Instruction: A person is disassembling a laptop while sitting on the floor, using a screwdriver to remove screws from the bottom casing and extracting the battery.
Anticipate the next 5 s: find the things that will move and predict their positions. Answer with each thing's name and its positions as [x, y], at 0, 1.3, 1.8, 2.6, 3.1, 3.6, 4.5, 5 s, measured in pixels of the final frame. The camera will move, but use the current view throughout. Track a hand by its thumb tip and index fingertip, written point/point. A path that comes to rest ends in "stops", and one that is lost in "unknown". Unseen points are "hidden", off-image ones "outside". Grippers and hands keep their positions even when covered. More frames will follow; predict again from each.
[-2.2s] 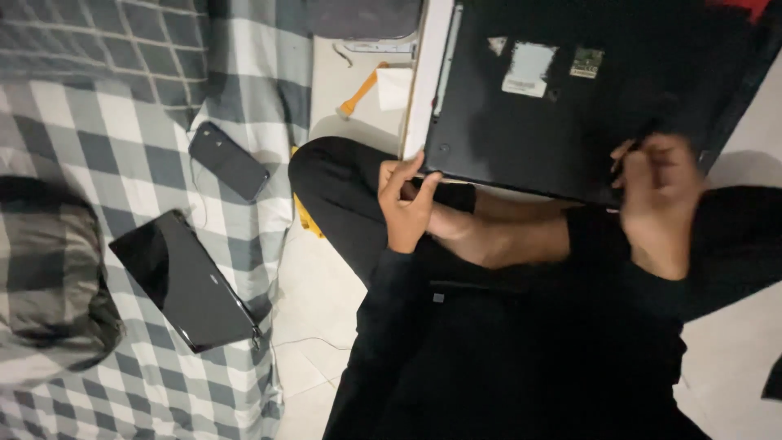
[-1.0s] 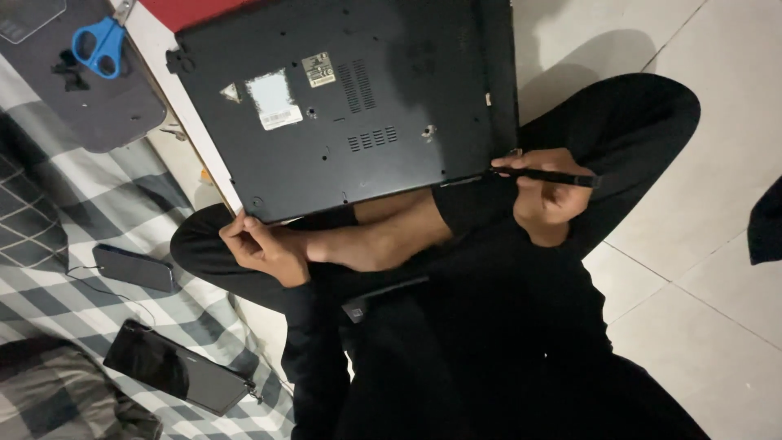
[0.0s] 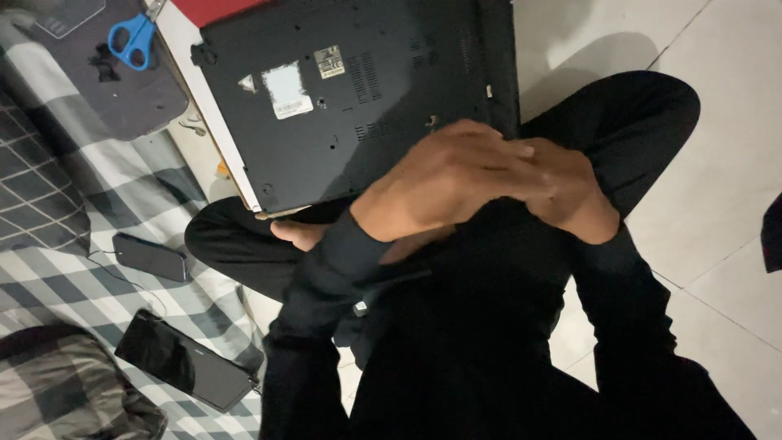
black precision screwdriver: hidden [542, 164] hidden hidden [562, 143] [577, 146] [534, 160] [527, 163]
left hand: [502, 178]/[546, 189] [531, 173]/[531, 169] [536, 184]/[566, 164] [526, 179]/[546, 182] [453, 137]/[477, 120] [484, 193]/[482, 158] [432, 211]/[434, 199] [121, 134]/[117, 135]
right hand: [521, 185]/[517, 155] [504, 169]/[513, 153] [507, 171]/[516, 142] [524, 171]/[508, 181] [541, 144]/[541, 131] [577, 142]/[569, 134] [540, 157]/[539, 148] [526, 166]/[534, 145]

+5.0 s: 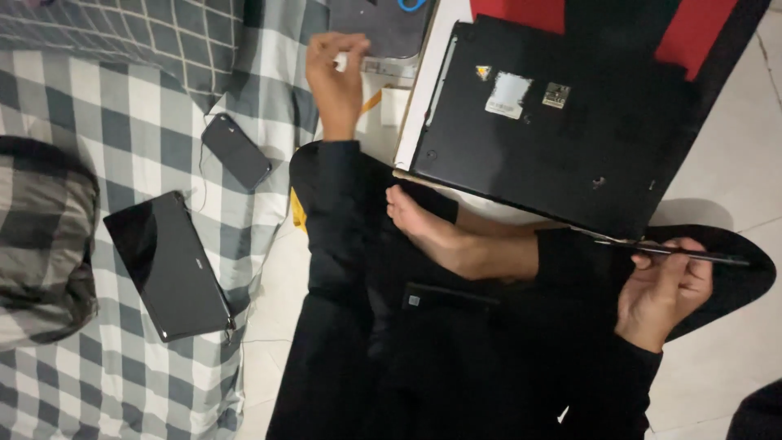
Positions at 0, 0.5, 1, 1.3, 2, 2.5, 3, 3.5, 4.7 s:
black laptop base: [560, 125] [560, 125] [560, 125] [560, 125] [565, 127] [568, 154] [562, 132] [567, 133] [569, 130]
black precision screwdriver: [674, 252] [650, 242] [649, 217] [680, 181] [707, 150] [699, 157] [520, 105] [497, 98] hidden
left hand: [363, 44]/[364, 43] [363, 48]/[357, 39] [360, 46]/[343, 30] [345, 57]/[304, 40] [460, 86]/[448, 78] [461, 142]/[443, 139] [479, 128]/[454, 91] [479, 126]/[459, 89] [480, 63]/[486, 70]
right hand: [681, 253]/[681, 242] [657, 242]/[659, 234] [654, 215]/[657, 211] [690, 176]/[686, 176] [714, 143]/[704, 152] [720, 148]/[722, 151] [518, 98]/[519, 102] [481, 86]/[484, 92] [478, 102]/[476, 103]

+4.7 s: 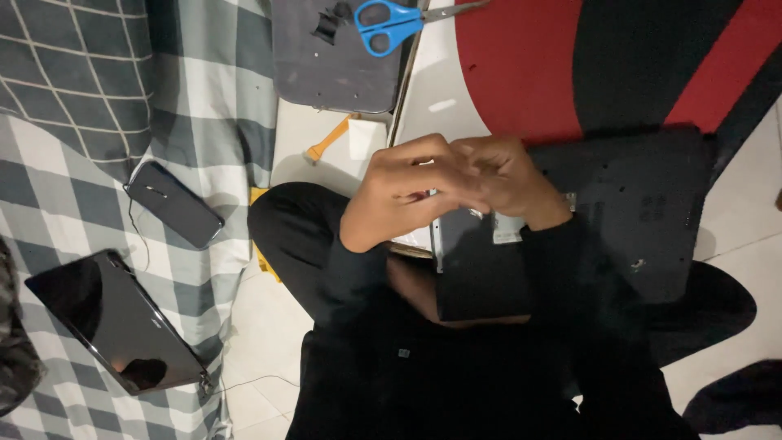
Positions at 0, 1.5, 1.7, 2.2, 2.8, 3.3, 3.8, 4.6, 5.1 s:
black precision screwdriver: hidden [461, 148] [487, 128] [509, 121] [519, 116] [515, 119] [498, 132] [455, 172] [466, 180]
left hand: [473, 188]/[480, 200] [446, 151]/[452, 108] [414, 148]/[438, 138] [445, 184]/[448, 179] [403, 138]/[409, 128] [301, 94]/[309, 90] [277, 94]/[280, 84] [447, 178]/[463, 153] [444, 178]/[469, 169]
right hand: [463, 178]/[459, 175] [451, 162]/[446, 155] [467, 144]/[464, 130] [497, 132]/[492, 117] [508, 128]/[507, 110] [500, 132]/[499, 116] [478, 146]/[476, 132] [453, 176]/[446, 167] [443, 180]/[442, 175]

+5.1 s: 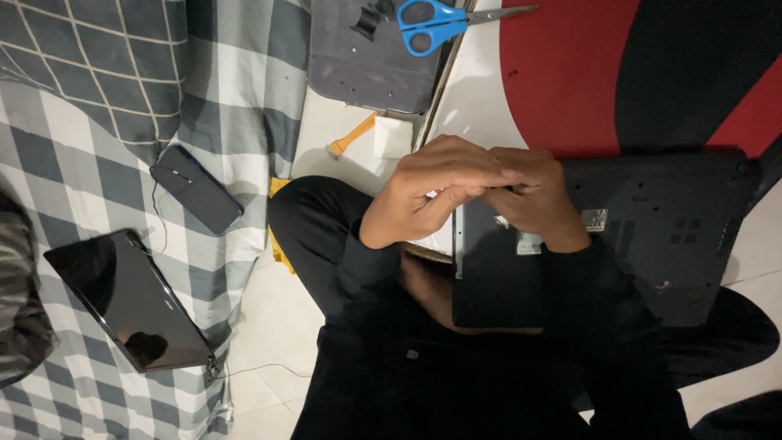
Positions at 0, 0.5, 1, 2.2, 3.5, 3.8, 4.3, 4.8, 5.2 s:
black precision screwdriver: [499, 186] [498, 189] [494, 197] [509, 187] [505, 150] [482, 158] [483, 164] [503, 191] [483, 177]
left hand: [481, 184]/[510, 177] [483, 194]/[502, 208] [499, 210]/[499, 203] [485, 185]/[506, 205] [437, 135]/[453, 128] [448, 148]/[466, 148] [479, 170]/[497, 143] [494, 190]/[507, 182] [482, 190]/[484, 150]
right hand: [471, 183]/[471, 179] [473, 196]/[471, 198] [465, 194]/[468, 182] [491, 184]/[489, 194] [476, 167]/[481, 153] [471, 170]/[471, 157] [471, 177]/[469, 172] [465, 191]/[469, 185] [463, 189]/[466, 177]

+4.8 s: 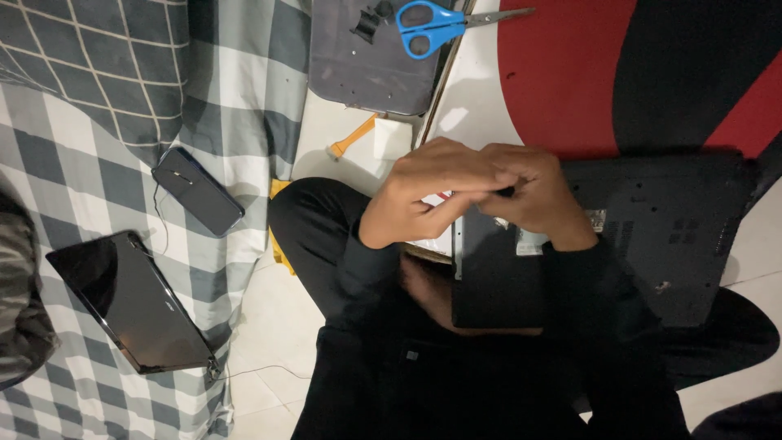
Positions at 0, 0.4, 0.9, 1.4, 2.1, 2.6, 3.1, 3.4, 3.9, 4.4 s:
black precision screwdriver: [501, 191] [481, 177] [483, 176] [506, 187] [501, 188] [492, 184] [477, 182] [466, 175] [481, 171] [504, 156]
left hand: [491, 190]/[505, 182] [480, 190]/[482, 150] [452, 163]/[470, 144] [476, 180]/[502, 185] [480, 184]/[497, 187] [487, 190]/[490, 186] [495, 190]/[490, 170] [484, 184]/[502, 148] [461, 176]/[475, 148] [440, 171]/[467, 158]
right hand: [463, 192]/[468, 185] [461, 189]/[464, 177] [462, 187]/[462, 173] [470, 187]/[469, 182] [464, 190]/[466, 186] [463, 192]/[476, 185] [466, 191]/[466, 168] [474, 186]/[463, 163] [462, 178]/[459, 167] [476, 167]/[476, 155]

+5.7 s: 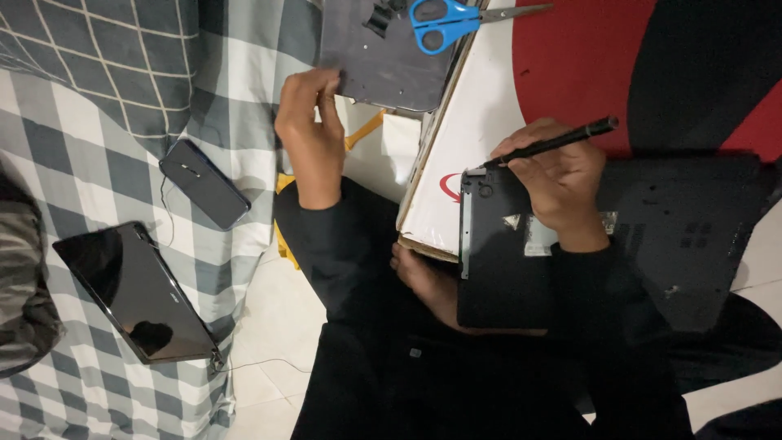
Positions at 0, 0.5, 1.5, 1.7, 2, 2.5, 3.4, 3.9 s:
black laptop base: [605, 244] [605, 244] [609, 296] [596, 261] [569, 296] [556, 296] [544, 304] [646, 353]
black precision screwdriver: [545, 145] [544, 143] [781, 312] [709, 332] [646, 363] [586, 361] [611, 357] outside
left hand: [323, 87]/[337, 79] [327, 82]/[323, 56] [459, 287]/[441, 279] [473, 318]/[459, 292] [412, 273]/[408, 260] [359, 227]/[356, 233] [384, 265]/[377, 251] [625, 299]/[630, 246]
right hand: [510, 157]/[516, 144] [509, 156]/[516, 144] [758, 307]/[750, 298] [706, 321]/[713, 313] [646, 353]/[647, 342] [578, 358]/[574, 350] [609, 365]/[604, 349] [778, 294]/[779, 282]

